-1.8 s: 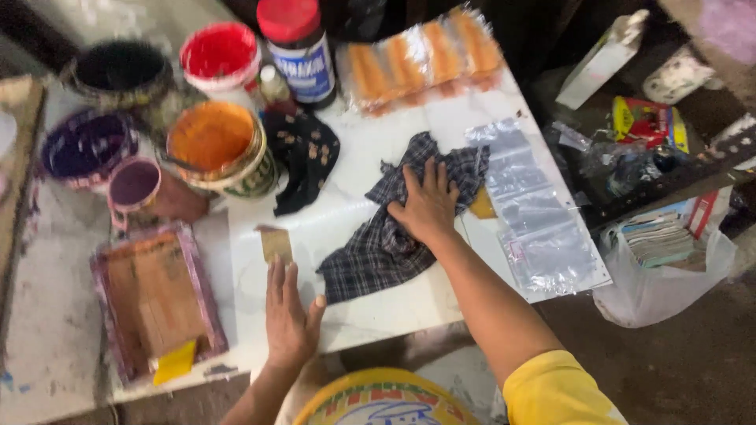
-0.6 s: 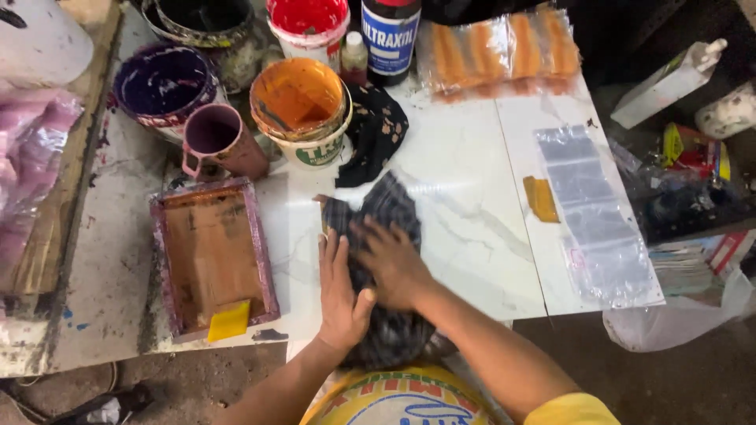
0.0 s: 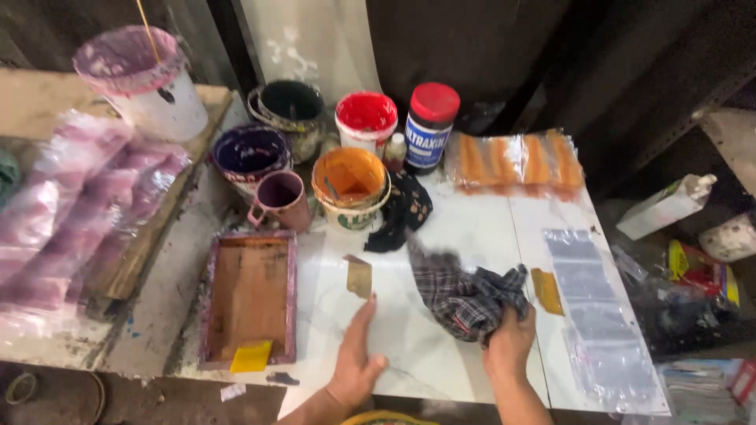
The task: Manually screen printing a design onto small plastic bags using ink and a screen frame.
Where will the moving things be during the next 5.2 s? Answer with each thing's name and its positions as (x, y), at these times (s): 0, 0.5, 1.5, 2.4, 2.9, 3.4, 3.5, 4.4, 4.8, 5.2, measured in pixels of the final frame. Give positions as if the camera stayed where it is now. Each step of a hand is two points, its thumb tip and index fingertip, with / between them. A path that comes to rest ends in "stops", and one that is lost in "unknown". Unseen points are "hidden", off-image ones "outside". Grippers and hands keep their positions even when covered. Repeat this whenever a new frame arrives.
dark plaid cloth: (467, 295) (463, 325) (483, 257) (411, 214) stops
black floral cloth: (405, 210) (405, 210) (412, 272) (408, 263) (435, 175) (407, 189) stops
clear plastic bag strip: hidden hidden hidden hidden hidden hidden hidden hidden (601, 313) (587, 303)
left hand: (381, 356)/(370, 303) (452, 323)/(455, 314) (419, 316)/(406, 297) (400, 265)/(399, 251) (400, 280)/(397, 268) (404, 297)/(402, 284) (404, 301)/(401, 288) (392, 312)/(382, 329) (399, 316)/(390, 286) (400, 317)/(393, 290)
right hand: (505, 302)/(509, 292) (478, 332)/(491, 292) (492, 253)/(507, 245) (417, 271)/(418, 241) (459, 154)/(458, 166) (400, 180)/(401, 157) (425, 183)/(428, 166) (429, 323)/(432, 344) (570, 327)/(579, 313) (623, 342)/(639, 350)

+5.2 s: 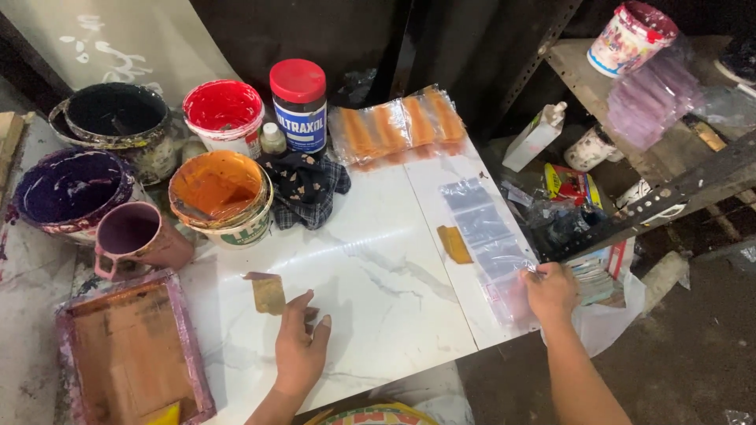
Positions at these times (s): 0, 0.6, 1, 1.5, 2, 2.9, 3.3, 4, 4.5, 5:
clear plastic bag strip: (491, 246) (490, 246) (406, 263) (374, 282) (367, 285) (354, 300) (359, 296) (370, 298) stops
left hand: (324, 322)/(311, 296) (325, 323)/(318, 304) (380, 350)/(363, 301) (355, 333)/(355, 307) (345, 320)/(341, 325) (304, 340)/(304, 345) (289, 325)/(291, 327) (288, 324)/(285, 320) (286, 323)/(281, 315) (282, 307)/(279, 303)
right hand: (525, 271)/(538, 272) (540, 266)/(542, 267) (406, 294)/(418, 269) (382, 325)/(388, 293) (388, 322)/(390, 298) (407, 295)/(396, 271) (439, 285)/(438, 267) (444, 294)/(449, 274) (444, 291)/(450, 277) (435, 275)/(444, 265)

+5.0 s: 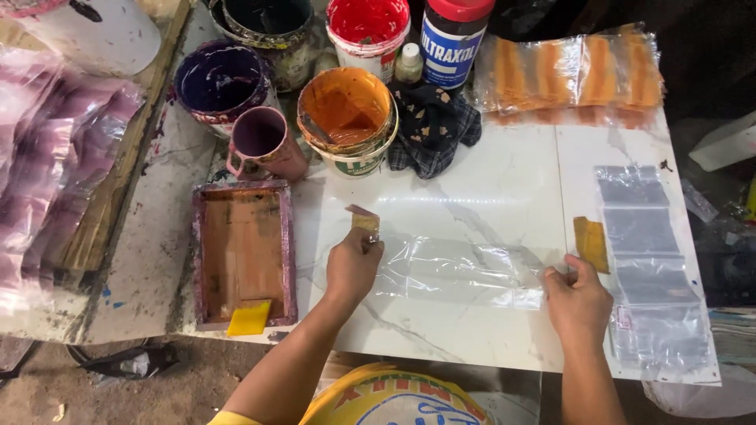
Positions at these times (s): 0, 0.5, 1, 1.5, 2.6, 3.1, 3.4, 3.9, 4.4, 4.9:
clear plastic bag strip: (461, 272) (462, 268) (464, 270) (465, 269) (478, 271) (434, 267) (441, 274) (450, 276) (465, 264) (464, 257)
left hand: (375, 249)/(372, 243) (370, 250)/(370, 245) (374, 262)/(369, 245) (370, 267)/(363, 243) (379, 267)/(370, 246) (453, 297)/(454, 306) (434, 270)/(438, 280) (399, 276)/(393, 291) (373, 265)/(377, 269) (410, 270)/(387, 257)
right hand: (552, 272)/(567, 263) (559, 274)/(574, 255) (557, 277)/(575, 260) (561, 288)/(576, 271) (578, 285)/(594, 269) (459, 318)/(459, 308) (470, 346)/(472, 302) (543, 315)/(514, 271) (578, 306)/(581, 278) (455, 327)/(454, 284)

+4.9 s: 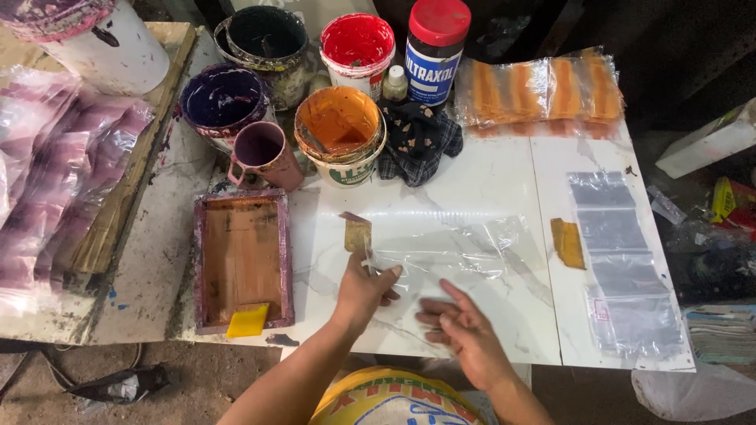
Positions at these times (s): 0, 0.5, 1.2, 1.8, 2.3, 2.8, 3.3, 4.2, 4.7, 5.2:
left hand: (399, 267)/(378, 257) (401, 284)/(392, 262) (383, 285)/(388, 298) (362, 282)/(367, 293) (362, 252)/(357, 250) (354, 245)/(359, 241) (357, 242)/(363, 240) (358, 234)/(365, 229) (361, 229)/(366, 231) (360, 227)/(366, 226)
right hand: (443, 320)/(441, 281) (448, 321)/(442, 277) (486, 285)/(486, 251) (545, 282)/(552, 259) (529, 250)/(543, 244) (530, 242)/(539, 232) (538, 244)/(531, 249) (542, 240)/(535, 242) (519, 232)/(516, 237) (528, 232)/(522, 239)

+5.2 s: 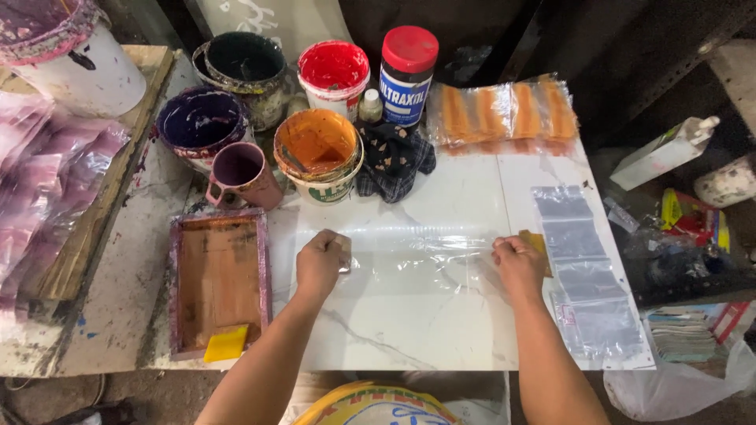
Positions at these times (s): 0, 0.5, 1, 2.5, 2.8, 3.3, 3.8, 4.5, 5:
clear plastic bag strip: (421, 260) (420, 258) (417, 261) (417, 268) (422, 266) (415, 269) (408, 277) (409, 284) (408, 283)
left hand: (338, 244)/(344, 243) (340, 267)/(338, 265) (334, 261)/(336, 263) (338, 289)/(343, 293) (338, 277)/(335, 275) (325, 282)/(324, 282) (317, 291)/(318, 294) (320, 297)/(301, 286) (319, 286)/(304, 273)
right hand: (498, 243)/(493, 249) (494, 263)/(491, 268) (498, 262)/(493, 266) (506, 292)/(503, 299) (503, 285)/(501, 291) (498, 289)/(499, 287) (495, 297)/(500, 288) stops

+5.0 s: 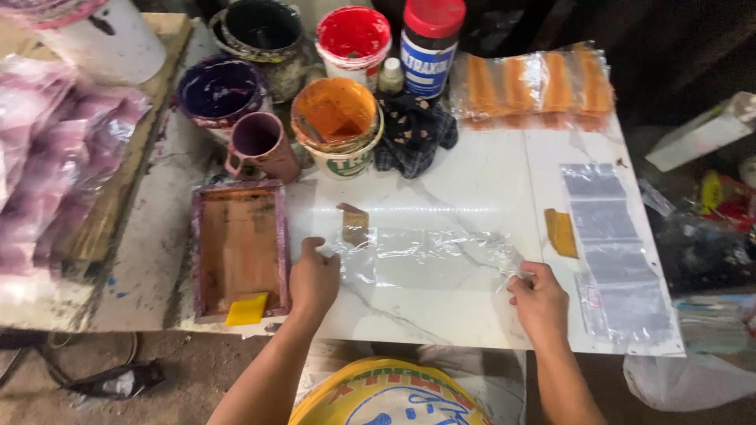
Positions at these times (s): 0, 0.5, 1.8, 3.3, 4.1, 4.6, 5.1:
left hand: (335, 258)/(321, 244) (328, 242)/(323, 229) (338, 244)/(327, 233) (338, 227)/(326, 212) (389, 279)/(363, 242) (482, 257)/(471, 213) (481, 248)/(463, 207)
right hand: (515, 281)/(522, 269) (517, 280)/(518, 269) (515, 280)/(520, 271) (509, 237)/(516, 225) (472, 275)/(493, 248) (534, 240)/(516, 202) (517, 240)/(513, 201)

